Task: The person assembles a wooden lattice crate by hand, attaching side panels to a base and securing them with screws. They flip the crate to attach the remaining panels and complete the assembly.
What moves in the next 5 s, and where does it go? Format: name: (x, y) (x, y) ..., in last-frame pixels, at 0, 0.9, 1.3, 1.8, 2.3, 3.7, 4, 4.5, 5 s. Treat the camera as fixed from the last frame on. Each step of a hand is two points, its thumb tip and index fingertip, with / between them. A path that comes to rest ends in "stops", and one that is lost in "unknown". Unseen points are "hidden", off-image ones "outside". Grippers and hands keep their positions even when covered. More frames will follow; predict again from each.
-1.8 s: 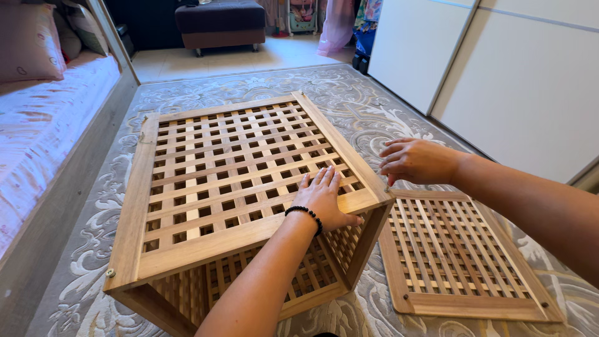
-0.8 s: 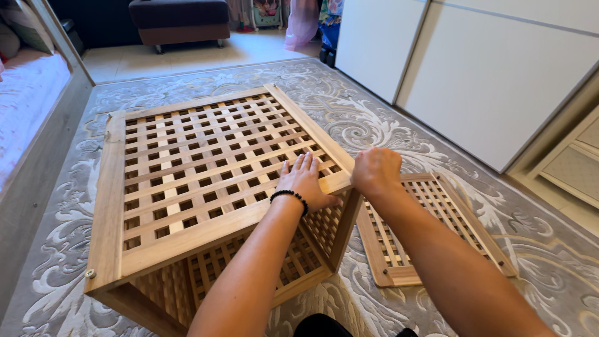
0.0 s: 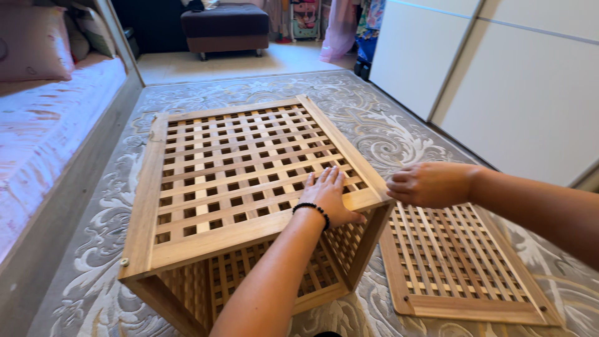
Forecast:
small metal hex key: hidden hidden hidden (223, 220) (180, 232) (176, 238) (174, 249) (182, 241) (190, 234)
metal screw: (124, 262) (124, 262) (124, 262) (124, 262) (124, 262) (140, 274) (142, 274) (145, 273) (149, 273)
right hand: (405, 198)/(389, 190) (383, 202)/(391, 194) (384, 204)/(392, 197) (237, 214)/(222, 204) (184, 224)/(182, 222) (179, 230)/(194, 224) (199, 258)/(177, 234) (148, 277)/(146, 258) (199, 222)/(208, 217)

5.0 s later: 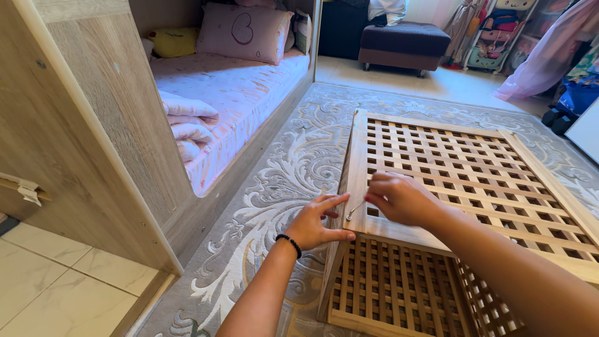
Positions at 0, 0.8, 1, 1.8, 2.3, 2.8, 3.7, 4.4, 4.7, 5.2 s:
small metal hex key: (356, 209) (353, 216) (357, 205) (356, 214) (356, 212) (354, 201) (350, 220) (364, 220) (367, 226) (357, 228)
right hand: (368, 202)/(374, 201) (328, 199)/(328, 187) (359, 186)/(357, 187) (379, 239)/(366, 229) (342, 188)/(346, 180) (357, 202)/(354, 190) (351, 209)/(374, 219) (385, 223)/(364, 213) (384, 227)/(363, 215) (377, 232)/(369, 223)

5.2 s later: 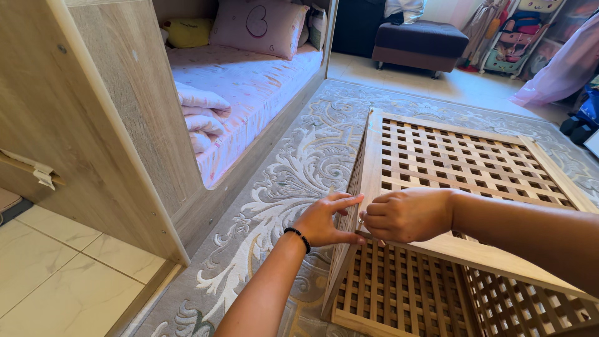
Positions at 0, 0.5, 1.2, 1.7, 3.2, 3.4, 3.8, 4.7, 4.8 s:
small metal hex key: (367, 232) (365, 239) (369, 238) (407, 158) (367, 125) (366, 126) (368, 127) (369, 118) (369, 117)
metal screw: (373, 110) (373, 110) (373, 110) (373, 110) (366, 125) stops
left hand: (361, 246)/(364, 197) (361, 249)/(364, 200) (359, 246)/(361, 200) (365, 211)/(365, 194) (375, 131)/(364, 126) (375, 131)/(364, 126) (376, 130)/(365, 126) (378, 138)/(367, 131) (380, 144)/(366, 132)
right hand: (387, 238)/(379, 227) (373, 248)/(377, 234) (360, 223)/(372, 241) (411, 162)/(410, 165) (378, 117)/(371, 117) (375, 119)/(373, 120) (374, 118)/(372, 121) (384, 130)/(377, 127) (385, 130)/(382, 129)

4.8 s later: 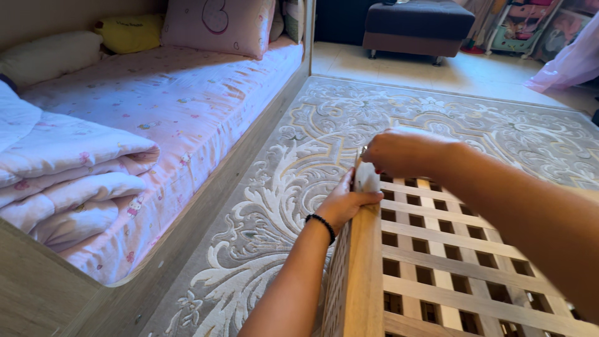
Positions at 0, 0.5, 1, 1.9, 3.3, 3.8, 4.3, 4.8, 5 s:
small metal hex key: (361, 152) (366, 163) (373, 155) hidden (356, 160) (362, 160) (365, 154) (360, 162) (360, 161)
left hand: (380, 195)/(358, 168) (388, 191)/(364, 180) (383, 185)/(366, 179) (377, 187)/(359, 172) (370, 184)/(361, 172) (375, 186)/(359, 172) (374, 185)/(366, 174) stops
right hand: (385, 172)/(381, 169) (347, 143)/(353, 129) (396, 163)/(388, 154) (349, 148)/(339, 143) (377, 170)/(358, 160) (356, 139)/(362, 138) (370, 148)/(371, 143) (369, 155)/(385, 163) (368, 159)/(382, 162)

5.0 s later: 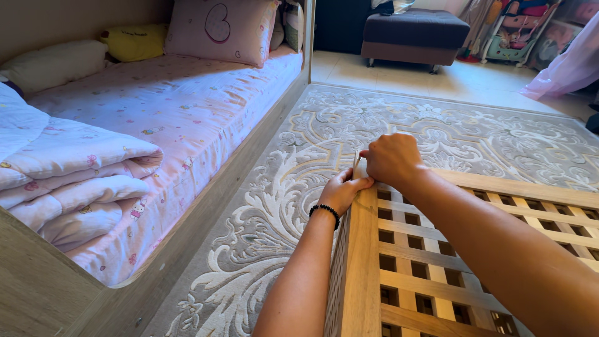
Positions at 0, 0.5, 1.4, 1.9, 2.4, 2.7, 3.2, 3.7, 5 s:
small metal hex key: (357, 161) (356, 162) (508, 180) (598, 191) (565, 189) (566, 185) (565, 186) hidden (579, 194)
left hand: (370, 180)/(366, 172) (369, 181)/(365, 173) (366, 184)/(357, 182) (482, 199)/(466, 176) (585, 241)/(533, 201) (586, 238)/(534, 198) (585, 238)/(533, 200) (584, 239)/(533, 201) (584, 240)/(528, 191)
right hand: (364, 158)/(378, 161) (359, 156)/(376, 161) (394, 140)/(397, 142) outside (576, 186)/(572, 184) (581, 181)/(573, 182) (574, 182)/(575, 185) (573, 202)/(570, 193) (594, 216)/(596, 210)

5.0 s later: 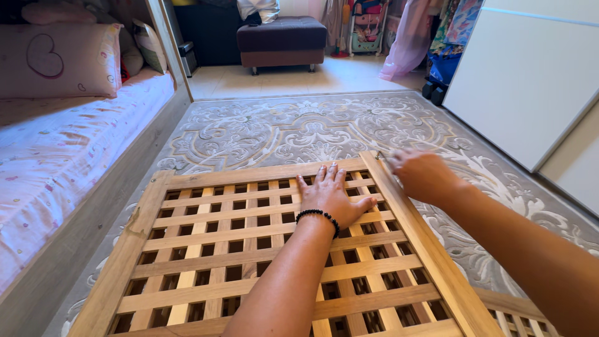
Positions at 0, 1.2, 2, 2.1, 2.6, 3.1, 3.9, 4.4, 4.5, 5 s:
right hand: (395, 173)/(397, 167) (375, 136)/(375, 135) (389, 171)/(390, 163) (379, 171)/(375, 158) (385, 143)/(386, 145) (397, 148)/(402, 150) (376, 158)/(395, 165) (388, 171)/(387, 163) (386, 172)/(384, 161) (380, 164)/(375, 165)

